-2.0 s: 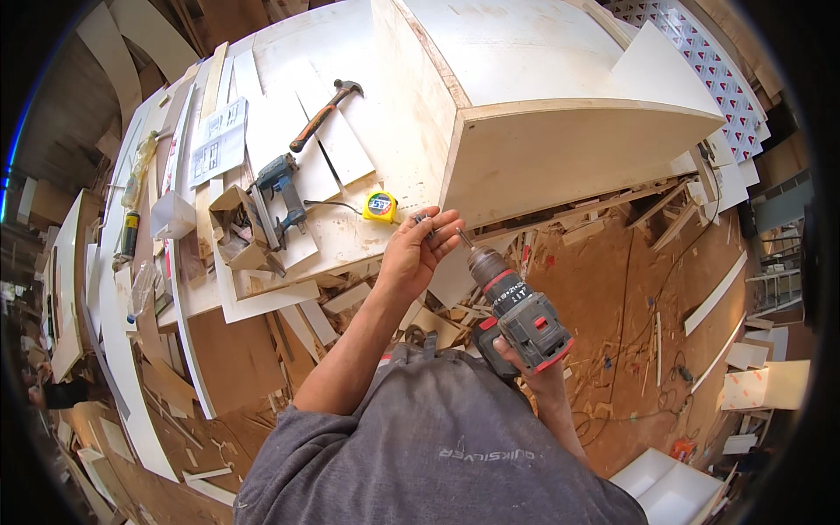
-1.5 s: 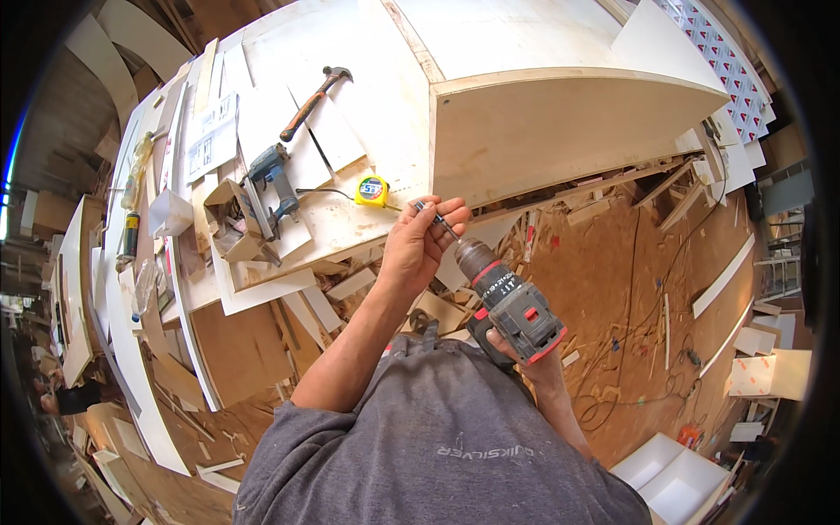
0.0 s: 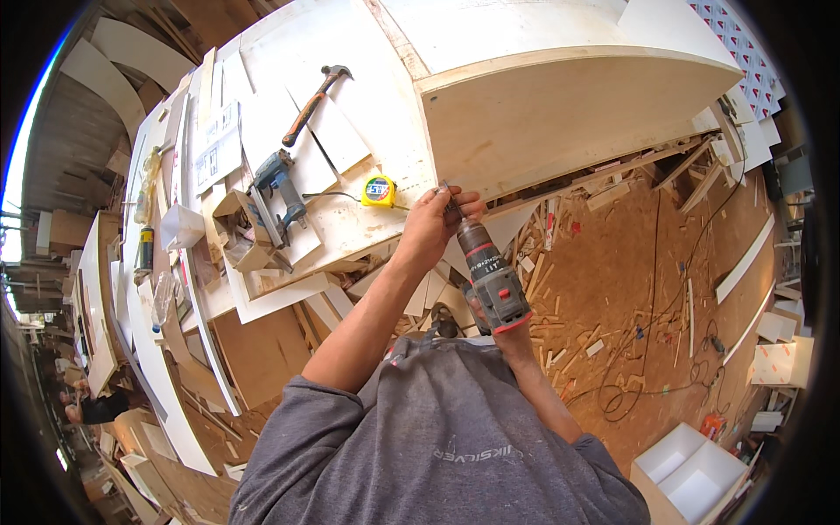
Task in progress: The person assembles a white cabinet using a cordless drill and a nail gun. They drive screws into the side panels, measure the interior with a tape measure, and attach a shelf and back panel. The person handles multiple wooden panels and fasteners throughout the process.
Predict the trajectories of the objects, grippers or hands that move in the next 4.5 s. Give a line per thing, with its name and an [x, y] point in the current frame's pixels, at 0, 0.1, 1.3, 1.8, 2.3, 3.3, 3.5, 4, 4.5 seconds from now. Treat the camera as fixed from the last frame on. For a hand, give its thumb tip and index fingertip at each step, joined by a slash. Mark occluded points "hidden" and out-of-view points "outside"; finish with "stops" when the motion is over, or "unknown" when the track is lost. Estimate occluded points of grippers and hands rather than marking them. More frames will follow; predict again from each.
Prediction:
grey and red cordless drill: [492, 282] [493, 280] [483, 280] [478, 267] [485, 253] [504, 296] [500, 297] [479, 277] [475, 279]
white three-sided cabinet frame: [564, 112] [564, 112] [547, 106] [548, 102] [565, 107] [551, 117] stops
bunch of dark screws: [437, 193] [418, 190] [433, 16] [428, 9] [417, 5] [424, 211] [428, 214] [441, 205] [440, 205]
left hand: [448, 186]/[457, 187] [425, 185]/[436, 186] [440, 20]/[455, 22] [436, 13]/[449, 18] [424, 7]/[437, 9] [433, 207]/[444, 208] [437, 211]/[448, 213] [451, 201]/[459, 204] [449, 204]/[457, 207]
right hand: [473, 306]/[487, 285] [473, 305]/[487, 284] [462, 297]/[471, 288] [459, 283]/[466, 276] [479, 281]/[496, 235] [487, 319]/[496, 301] [484, 319]/[492, 303] [463, 294]/[471, 282] [458, 296]/[464, 285]

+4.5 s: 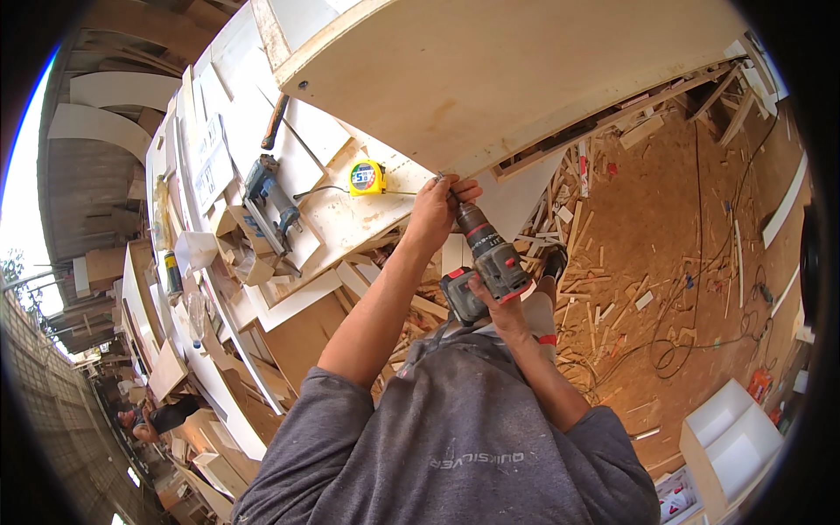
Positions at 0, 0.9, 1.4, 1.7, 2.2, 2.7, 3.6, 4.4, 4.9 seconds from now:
grey and red cordless drill: [491, 260] [481, 262] [478, 257] [476, 252] [473, 245] [496, 261] [745, 245] hidden hidden
white three-sided cabinet frame: [505, 72] [499, 64] [492, 60] [495, 63] [493, 60] [554, 60] [685, 34] stops
bunch of dark screws: [438, 180] outside outside outside outside outside hidden hidden hidden
left hand: [447, 177]/[459, 178] outside outside outside outside outside [735, 150]/[730, 153] [766, 98]/[761, 95] unknown
right hand: [472, 283]/[480, 267] [461, 280]/[470, 272] [458, 278]/[465, 270] [455, 274]/[463, 264] [453, 266]/[462, 251] [490, 288]/[505, 257] [743, 251]/[743, 246] unknown

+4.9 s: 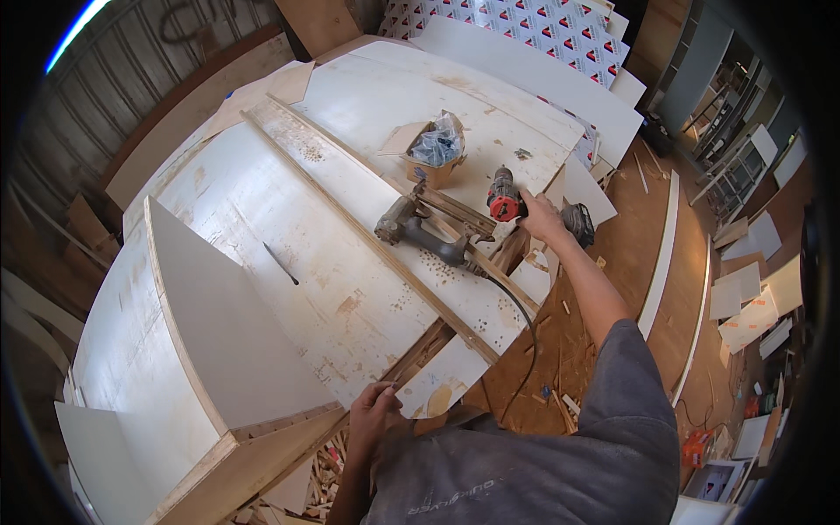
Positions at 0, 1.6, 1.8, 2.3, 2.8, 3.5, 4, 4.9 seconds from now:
white three-sided cabinet frame: [223, 459] [223, 459] [223, 459] [210, 476] outside [251, 512] [201, 445] [160, 426]
left hand: [390, 389]/[395, 387] [313, 486]/[323, 479] outside [131, 518]/outside unknown
right hand: [522, 220]/[524, 185] [413, 127]/[412, 114] [267, 230]/[267, 217] [195, 248]/[202, 225] [210, 337]/[199, 282] [268, 376]/[264, 314] [221, 324]/[235, 288] [207, 129]/[220, 99]

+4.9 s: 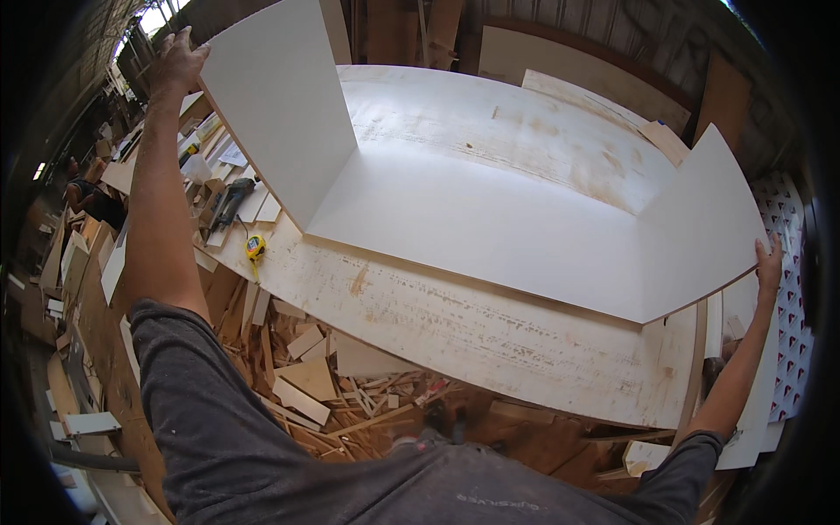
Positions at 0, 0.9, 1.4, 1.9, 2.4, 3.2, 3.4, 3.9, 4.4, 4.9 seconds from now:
white three-sided cabinet frame: [479, 236] [509, 220] [539, 229] [549, 167] [505, 144] [562, 150] [562, 150] [562, 150] [562, 150] hidden
left hand: [203, 42]/[185, 24] [112, 212]/[98, 211] [201, 398]/[199, 401] [245, 323]/[241, 321] [274, 287]/[267, 290] [350, 294]/[344, 288] [586, 466]/[592, 445] unknown
right hand: [762, 237]/[769, 232] [763, 370]/[771, 367] [645, 479]/[652, 479] [652, 407]/[654, 411] [647, 386]/[644, 390] [543, 467]/[551, 463] [487, 505]/[492, 503] outside outside outside

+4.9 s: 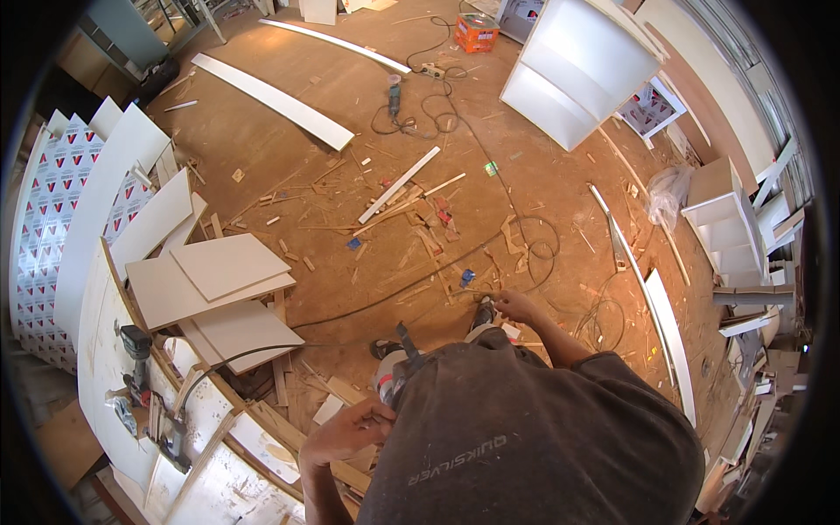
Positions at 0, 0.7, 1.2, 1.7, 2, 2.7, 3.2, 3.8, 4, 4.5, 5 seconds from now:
left hand: [388, 429]/[393, 416] [617, 281]/[615, 278] [585, 137]/[585, 147] [487, 18]/[493, 30] outside outside outside outside outside outside outside
right hand: [495, 303]/[496, 301] [598, 314]/[595, 316] [593, 250]/[592, 255] [541, 95]/[539, 97] [519, 87]/[519, 91] outside/[462, 2] [462, 5]/[463, 8] outside outside outside outside

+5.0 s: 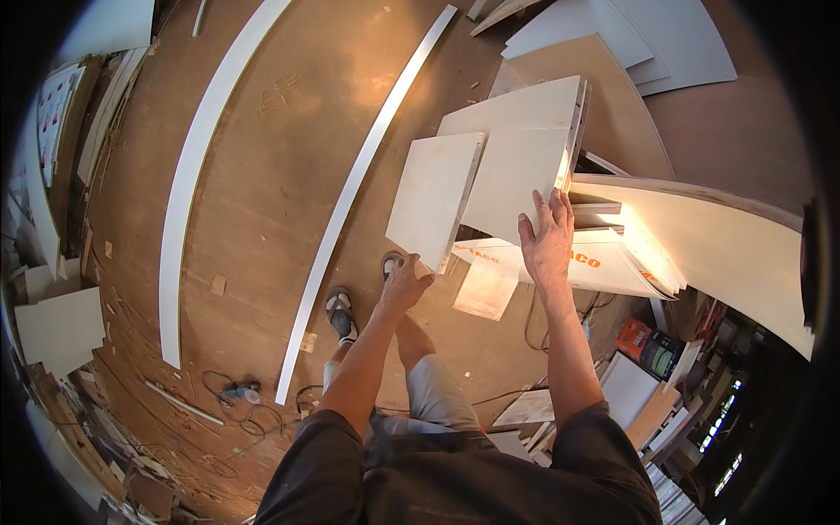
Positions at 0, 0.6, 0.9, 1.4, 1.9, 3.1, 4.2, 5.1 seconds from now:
small white wooden panel: [433, 197] [428, 195] [407, 179] [319, 281] [298, 435] [301, 449] [231, 489] [212, 493]
larger cream wooden panel: [517, 171] [510, 181] [497, 174] [473, 144] [443, 148] [111, 412] [115, 469] [123, 491]
left hand: [432, 278]/[414, 252] [437, 252]/[425, 223] [391, 242]/[384, 218] [304, 396]/[298, 376] [339, 501]/[329, 494] [294, 497]/[300, 496] [217, 517]/[223, 518] [194, 521]/[199, 519]
right hand: [527, 217]/[541, 192] [537, 213]/[541, 190] [534, 214]/[539, 189] [500, 136]/[519, 130] [483, 151]/[476, 135] [80, 437]/[74, 427] [102, 482]/[98, 478] [113, 502]/[110, 499]

